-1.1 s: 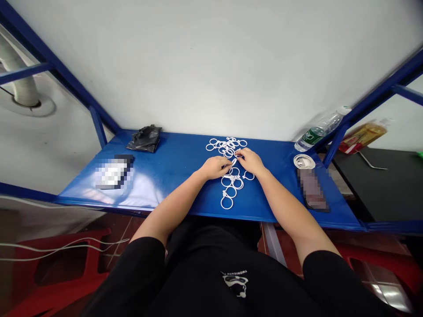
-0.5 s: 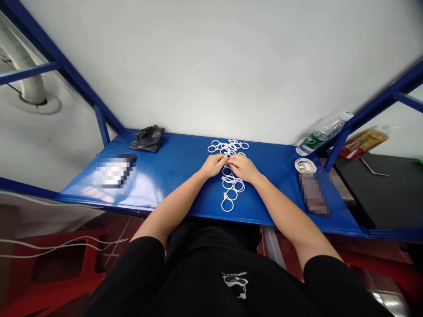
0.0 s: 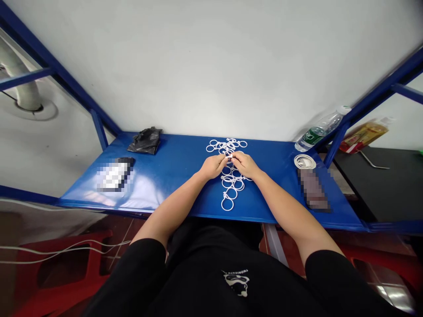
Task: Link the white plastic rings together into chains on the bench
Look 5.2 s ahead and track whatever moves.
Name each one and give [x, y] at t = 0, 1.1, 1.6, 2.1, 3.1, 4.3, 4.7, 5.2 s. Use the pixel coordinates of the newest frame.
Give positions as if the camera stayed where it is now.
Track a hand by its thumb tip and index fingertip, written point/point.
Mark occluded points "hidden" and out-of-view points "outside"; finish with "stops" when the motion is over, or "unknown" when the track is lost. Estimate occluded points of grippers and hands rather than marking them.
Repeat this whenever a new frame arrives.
left hand: [227, 158]/[226, 164] [226, 164]/[232, 161] [225, 170]/[233, 161] [229, 159]/[227, 163] [231, 162]/[227, 165] [229, 159]/[229, 158] [227, 161]/[226, 156] [227, 159]/[226, 152]
right hand: [232, 159]/[228, 159] [239, 158]/[237, 154] [240, 157]/[241, 155] [229, 158]/[228, 159] [235, 162]/[231, 161] [239, 154]/[232, 152] [243, 155]/[237, 155] [234, 159]/[230, 159]

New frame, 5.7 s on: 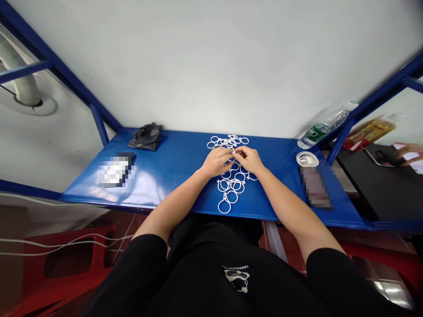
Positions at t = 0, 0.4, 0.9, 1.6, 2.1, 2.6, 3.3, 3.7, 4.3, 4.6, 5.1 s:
white plastic ring: [233, 153] [235, 153] [237, 154] [237, 152] [243, 152] [243, 154] [243, 156] [239, 151] [237, 148] [220, 139] [220, 138]
left hand: [233, 161]/[234, 158] [232, 160]/[236, 159] [233, 160]/[239, 158] [236, 163]/[236, 156] [240, 225]/[251, 195] [242, 183]/[240, 168] [229, 148]/[229, 147] [234, 149]/[236, 143] [235, 146]/[235, 142] [216, 132]/[216, 132] [216, 132]/[214, 135]
right hand: [234, 154]/[233, 152] [235, 155]/[233, 155] [239, 155]/[235, 157] [242, 150]/[239, 153] [249, 147]/[245, 151] [240, 149]/[240, 141] [246, 154]/[243, 146] [240, 155]/[236, 149] [242, 143]/[243, 139] [233, 153]/[230, 143] [236, 154]/[235, 156]

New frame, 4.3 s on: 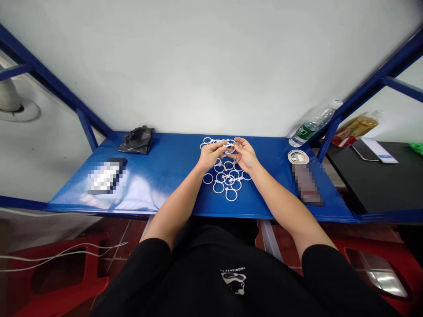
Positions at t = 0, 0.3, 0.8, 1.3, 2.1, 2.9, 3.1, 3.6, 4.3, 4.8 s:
white plastic ring: [229, 149] [213, 140] [213, 139] [211, 143] [207, 143] hidden hidden hidden hidden hidden
white plastic ring: hidden hidden hidden [234, 142] [243, 153] [236, 150] [233, 152] [208, 145] [206, 146] [209, 142]
left hand: [227, 146]/[227, 143] [208, 133]/[209, 134] [208, 133]/[207, 136] [207, 142]/[207, 139] [202, 142]/[203, 142] [226, 158]/[229, 156] [231, 156]/[234, 151] [212, 137]/[210, 140] [212, 138]/[208, 139] [209, 145]/[205, 138]
right hand: [234, 144]/[235, 139] [226, 154]/[223, 144] [229, 155]/[229, 157] [230, 154]/[227, 152] [240, 141]/[237, 144] [233, 146]/[231, 145] [229, 149]/[227, 145] [241, 150]/[237, 146] [247, 150]/[243, 148] [234, 155]/[232, 153]

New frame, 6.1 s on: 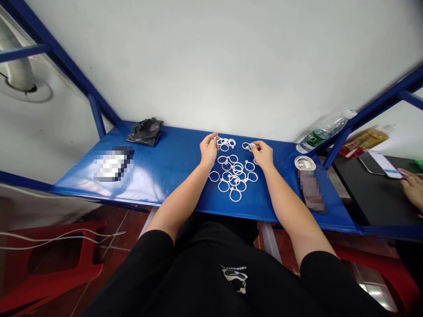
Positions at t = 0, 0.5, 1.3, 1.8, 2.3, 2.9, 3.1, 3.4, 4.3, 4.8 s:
white plastic ring: [252, 147] [254, 146] [252, 146] [243, 150] [241, 152] [233, 148] [224, 145] [225, 147] [227, 148] [222, 147]
white plastic ring: [246, 145] [246, 145] [246, 145] [246, 145] [246, 145] [246, 145] [246, 145] [246, 145] [251, 146] [256, 145]
left hand: [215, 139]/[218, 134] [214, 140]/[218, 137] [225, 151]/[231, 153] [233, 154]/[233, 158] [236, 154]/[236, 151] [232, 144]/[231, 141] [222, 143]/[221, 141] [223, 145]/[224, 142] [222, 146]/[224, 147] [221, 144]/[221, 144]
right hand: [252, 145]/[251, 145] [252, 145]/[252, 142] [251, 142]/[251, 139] [246, 144]/[245, 142] [243, 146]/[244, 145] [242, 146]/[242, 142] [249, 147]/[248, 141] [248, 150]/[247, 143] [249, 144]/[250, 146] [256, 141]/[257, 141]

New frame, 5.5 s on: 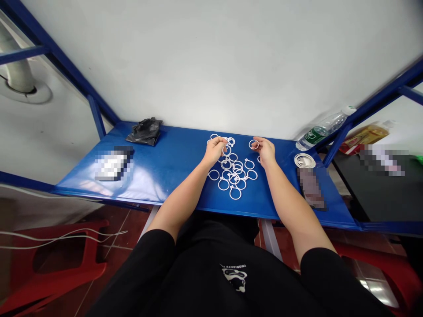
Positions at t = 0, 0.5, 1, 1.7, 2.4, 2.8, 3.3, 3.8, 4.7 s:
white plastic ring: [227, 151] [233, 157] hidden hidden hidden hidden hidden hidden hidden
white plastic ring: [254, 144] [252, 145] [249, 150] [243, 148] [236, 147] [218, 139] [215, 138] [218, 139] hidden
white plastic ring: hidden hidden hidden hidden hidden hidden [235, 149] [242, 146] [248, 145]
left hand: [226, 144]/[226, 144] [233, 156]/[234, 158] [233, 148]/[232, 155] [226, 152]/[227, 152] [234, 149]/[236, 147] [220, 133]/[218, 136] [211, 131]/[214, 135] [219, 134]/[217, 135] [218, 140]/[222, 140]
right hand: [259, 142]/[254, 139] [258, 142]/[252, 139] [253, 147]/[246, 141] [238, 157]/[231, 149] [238, 147]/[237, 149] [235, 151]/[229, 142] [237, 154]/[231, 150] [239, 148]/[238, 142] [246, 143]/[242, 142]

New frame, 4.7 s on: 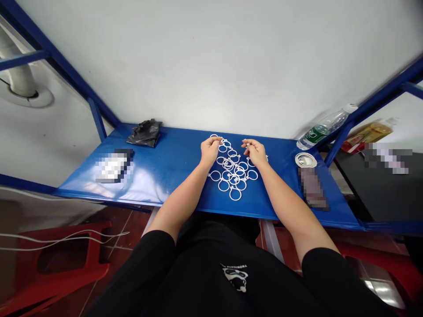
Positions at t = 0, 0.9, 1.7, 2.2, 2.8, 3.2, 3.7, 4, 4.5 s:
left hand: [218, 141]/[222, 140] [225, 150]/[232, 149] [232, 155]/[232, 157] [227, 147]/[225, 145] [221, 154]/[225, 153] [221, 150]/[224, 150] [224, 143]/[226, 144] [223, 140]/[225, 142] [221, 145]/[225, 143]
right hand: [247, 143]/[242, 142] [251, 146]/[245, 144] [247, 149]/[241, 142] [235, 151]/[234, 149] [244, 146]/[242, 139] [250, 144]/[247, 140] [252, 140]/[250, 136] [255, 141]/[251, 138] [255, 144]/[252, 143]

